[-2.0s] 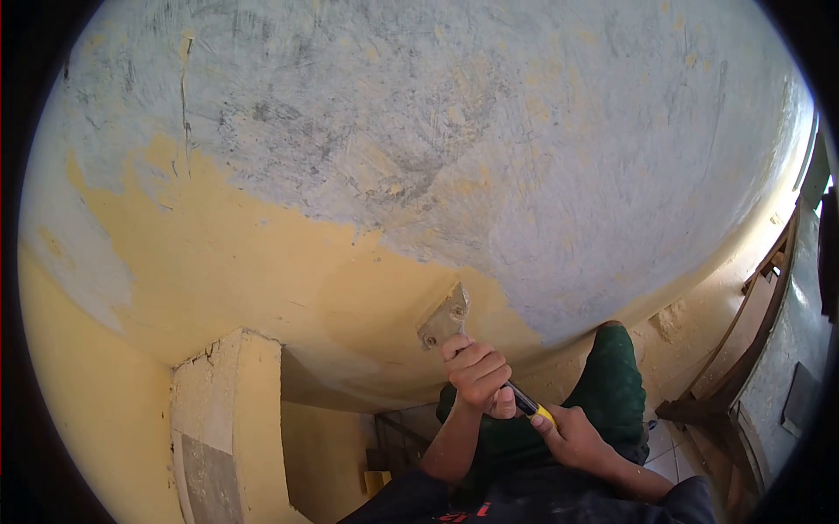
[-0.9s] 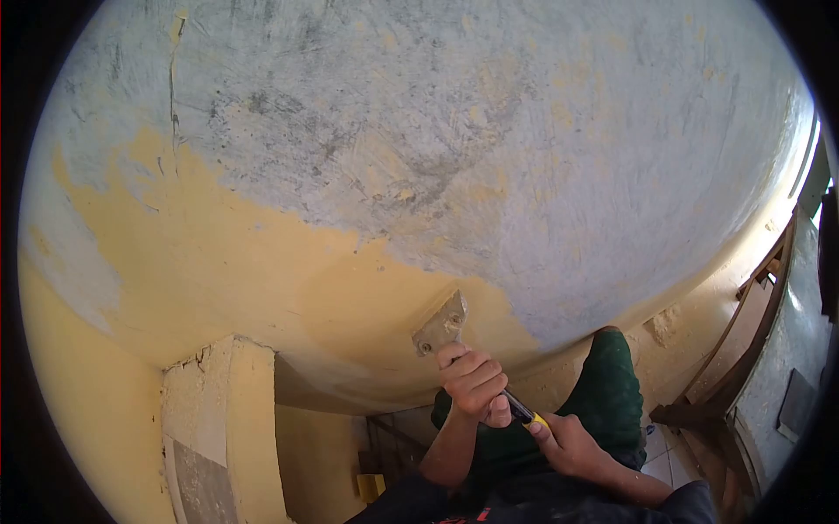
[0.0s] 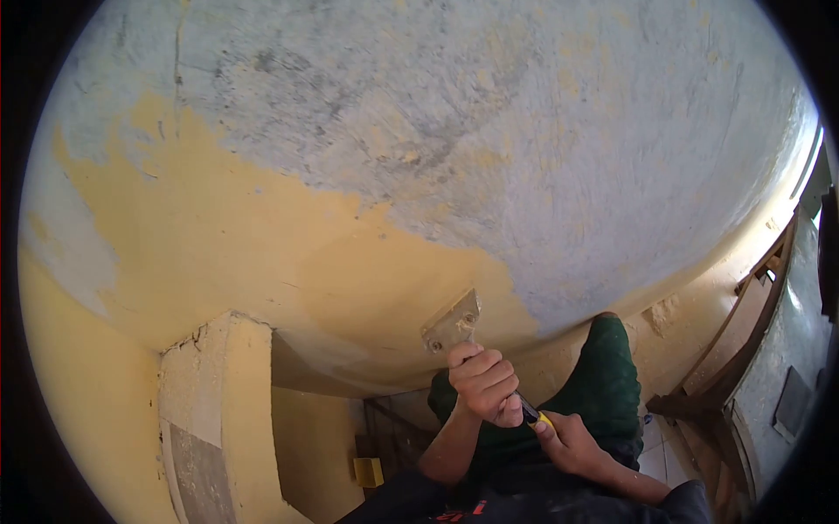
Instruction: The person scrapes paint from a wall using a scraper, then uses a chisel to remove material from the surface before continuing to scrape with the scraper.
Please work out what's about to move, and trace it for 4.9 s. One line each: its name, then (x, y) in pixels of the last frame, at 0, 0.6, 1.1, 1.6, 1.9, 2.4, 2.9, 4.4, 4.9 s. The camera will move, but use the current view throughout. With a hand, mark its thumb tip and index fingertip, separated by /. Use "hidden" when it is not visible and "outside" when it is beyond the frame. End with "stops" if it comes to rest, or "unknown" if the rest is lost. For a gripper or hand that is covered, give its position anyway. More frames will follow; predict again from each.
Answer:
metal paint scraper with black and yellow handle: (486, 371) (484, 346) (462, 361) (495, 350) (489, 346) (479, 361) (494, 348) (466, 330) (504, 359)
left hand: (521, 392)/(506, 385) (513, 361)/(504, 354) (501, 376)/(483, 374) (530, 362)/(518, 358) (523, 360)/(511, 354) (521, 380)/(505, 371) (530, 358)/(516, 357) (512, 347)/(493, 344) (540, 373)/(524, 371)
right hand: (533, 424)/(539, 433) (528, 399)/(537, 412) (519, 411)/(526, 418) (542, 401)/(548, 413) (533, 398)/(538, 411) (531, 413)/(536, 419) (539, 400)/(545, 415) (524, 384)/(532, 395) (546, 412)/(551, 421)

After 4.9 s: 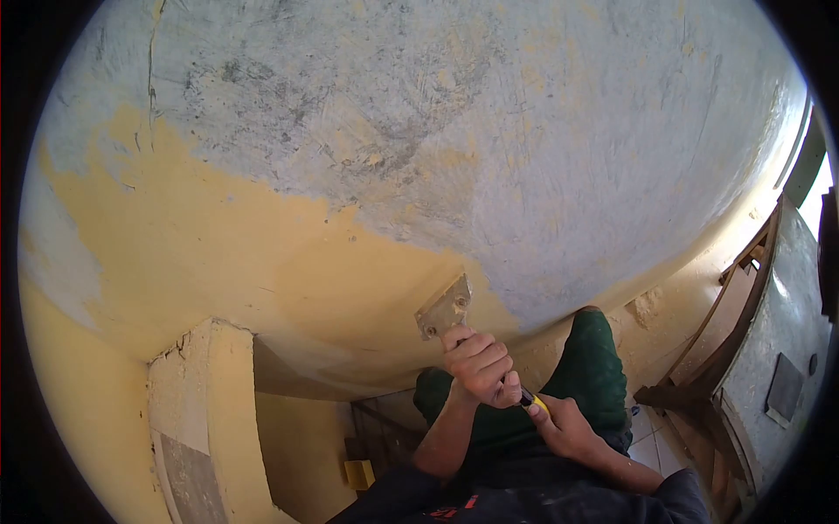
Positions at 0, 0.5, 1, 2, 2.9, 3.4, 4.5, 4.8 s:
metal paint scraper with black and yellow handle: (482, 356) (471, 345) (465, 353) (475, 343) (481, 347) (459, 358) (475, 353) (481, 348)
left hand: (517, 370)/(503, 368) (503, 356)/(489, 353) (500, 373)/(483, 363) (505, 356)/(497, 348) (508, 358)/(496, 356) (489, 379)/(478, 368) (505, 370)/(493, 365) (511, 362)/(499, 359)
right hand: (528, 408)/(534, 417) (514, 396)/(524, 409) (525, 404)/(529, 408) (525, 394)/(535, 402) (526, 399)/(534, 405) (513, 410)/(524, 415) (521, 405)/(528, 416) (527, 401)/(536, 412)

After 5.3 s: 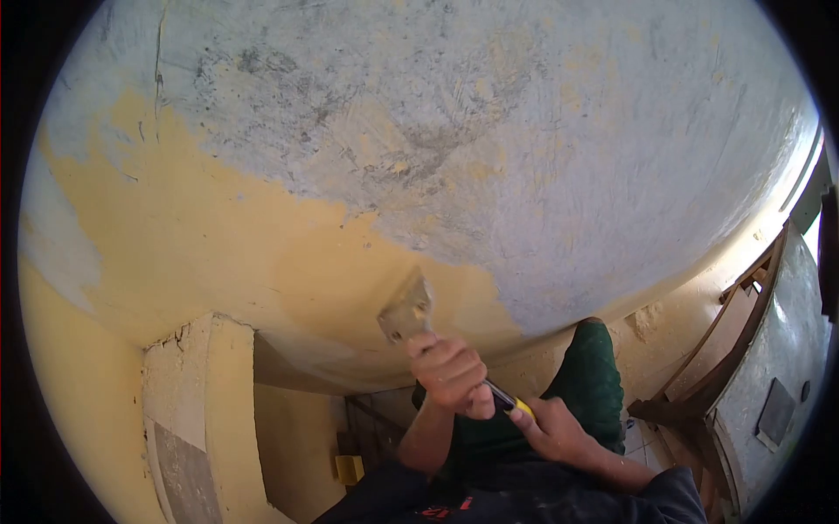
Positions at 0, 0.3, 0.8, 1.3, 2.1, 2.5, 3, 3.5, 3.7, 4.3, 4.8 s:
metal paint scraper with black and yellow handle: (454, 359) (490, 374) (482, 357) (462, 366) (450, 341) (479, 376) (461, 344) (451, 378) (479, 382) (459, 352) (427, 344)
left hand: (490, 386)/(475, 373) (519, 389)/(508, 386) (511, 371)/(498, 366) (499, 386)/(481, 379) (489, 364)/(474, 355) (514, 393)/(495, 390) (495, 367)/(475, 363) (481, 407)/(458, 398) (507, 405)/(490, 396) (489, 374)/(472, 367) (465, 372)/(445, 366)
right hand: (511, 413)/(518, 415) (528, 423)/(533, 429) (519, 409)/(524, 416) (516, 418)/(523, 417) (513, 395)/(525, 398) (531, 424)/(536, 428) (511, 398)/(521, 405) (509, 432)/(515, 441) (525, 439)/(517, 446) (507, 413)/(513, 426) (496, 407)/(504, 421)

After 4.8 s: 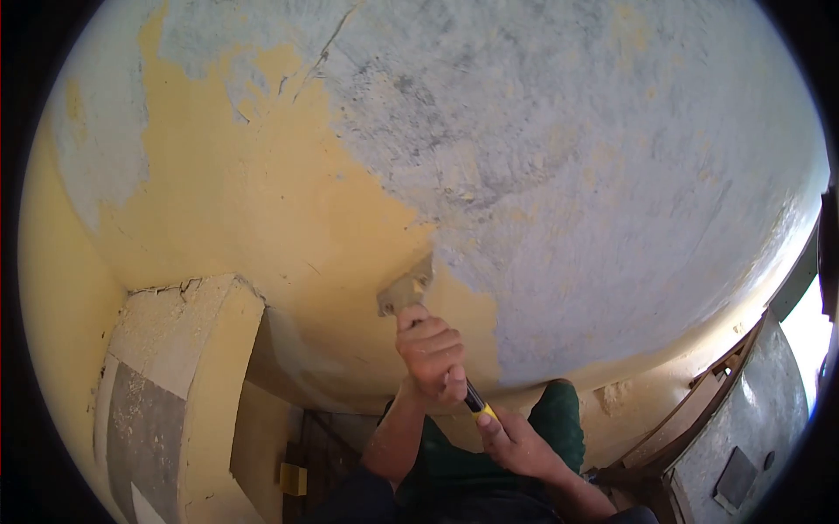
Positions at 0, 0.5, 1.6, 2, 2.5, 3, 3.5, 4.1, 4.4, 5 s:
metal paint scraper with black and yellow handle: (437, 347) (452, 379) (434, 367) (433, 351) (434, 369) (435, 352) (421, 360) (435, 355) (404, 324) (432, 371)
left hand: (470, 370)/(450, 366) (483, 391)/(468, 390) (464, 386)/(446, 382) (466, 366)/(450, 364) (465, 390)/(448, 385) (463, 366)/(450, 365) (456, 381)/(439, 378) (467, 372)/(451, 369) (440, 349)/(424, 345) (449, 409)/(450, 374)
right hand: (482, 415)/(482, 434) (488, 435)/(489, 453) (474, 430)/(474, 454) (474, 411)/(475, 437) (472, 431)/(474, 453) (476, 410)/(482, 442) (470, 428)/(469, 453) (476, 415)/(481, 442) (455, 399)/(462, 427) (477, 436)/(475, 462)

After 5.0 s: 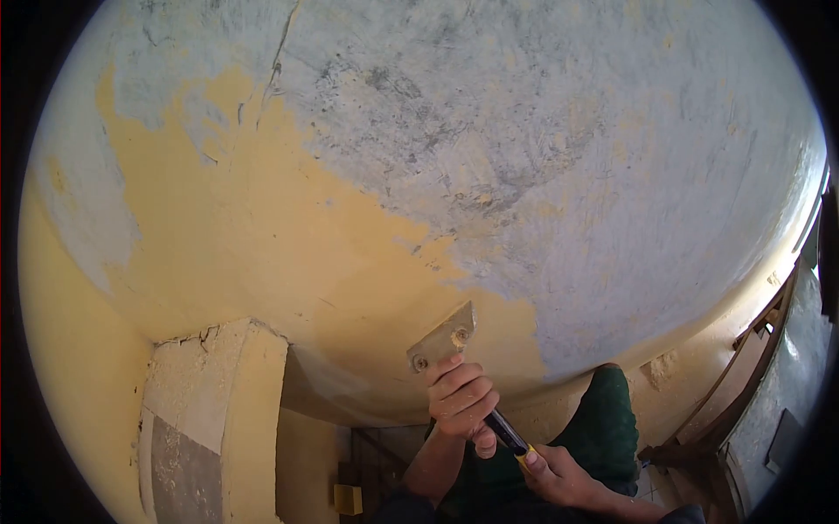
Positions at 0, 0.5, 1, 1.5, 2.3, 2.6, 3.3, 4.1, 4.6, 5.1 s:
metal paint scraper with black and yellow handle: (473, 392) (457, 366) (464, 391) (449, 363) (472, 408) (471, 389) (436, 379) (432, 353) (463, 403) (459, 377)
left hand: (496, 437)/(493, 393) (465, 390)/(469, 376) (478, 422)/(480, 398) (457, 391)/(467, 372) (484, 442)/(488, 411) (480, 417)/(485, 393) (446, 409)/(455, 381) (444, 378)/(447, 357) (474, 433)/(479, 406) (469, 398)/(473, 381)
right hand: (529, 453)/(529, 477) (508, 431)/(516, 460) (516, 456)/(519, 481) (498, 432)/(508, 465) (528, 475)/(518, 489) (524, 452)/(518, 472) (498, 449)/(500, 470) (501, 418)/(506, 451) (517, 464)/(516, 487) (507, 439)/(508, 466)

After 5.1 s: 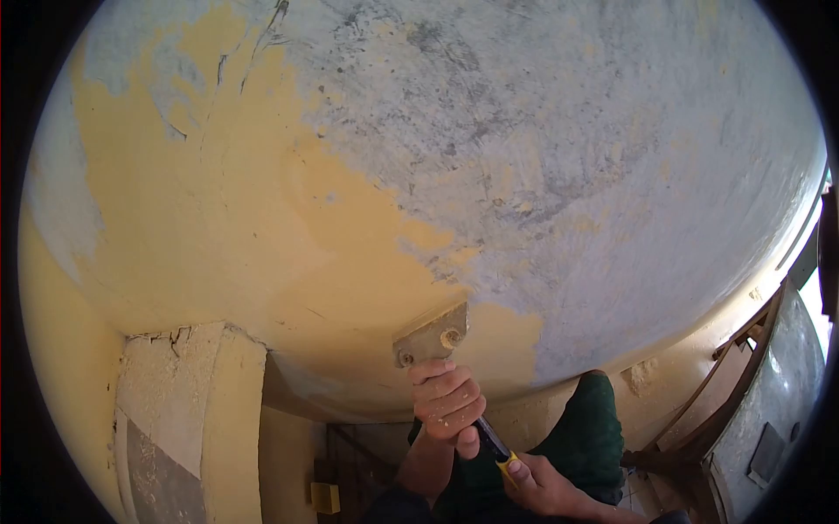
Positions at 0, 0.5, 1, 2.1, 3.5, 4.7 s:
metal paint scraper with black and yellow handle: (461, 396) (421, 413) (479, 417) (498, 429) (488, 409) (494, 428)
left hand: (480, 424)/(478, 401) (449, 449)/(440, 412) (502, 445)/(494, 417) (520, 448)/(513, 431) (511, 430)/(505, 415) (530, 458)/(514, 433)
right hand: (512, 460)/(508, 483) (504, 475)/(506, 495) (539, 473)/(524, 495) (540, 477)/(534, 492) (533, 463)/(531, 478) (536, 475)/(533, 481)

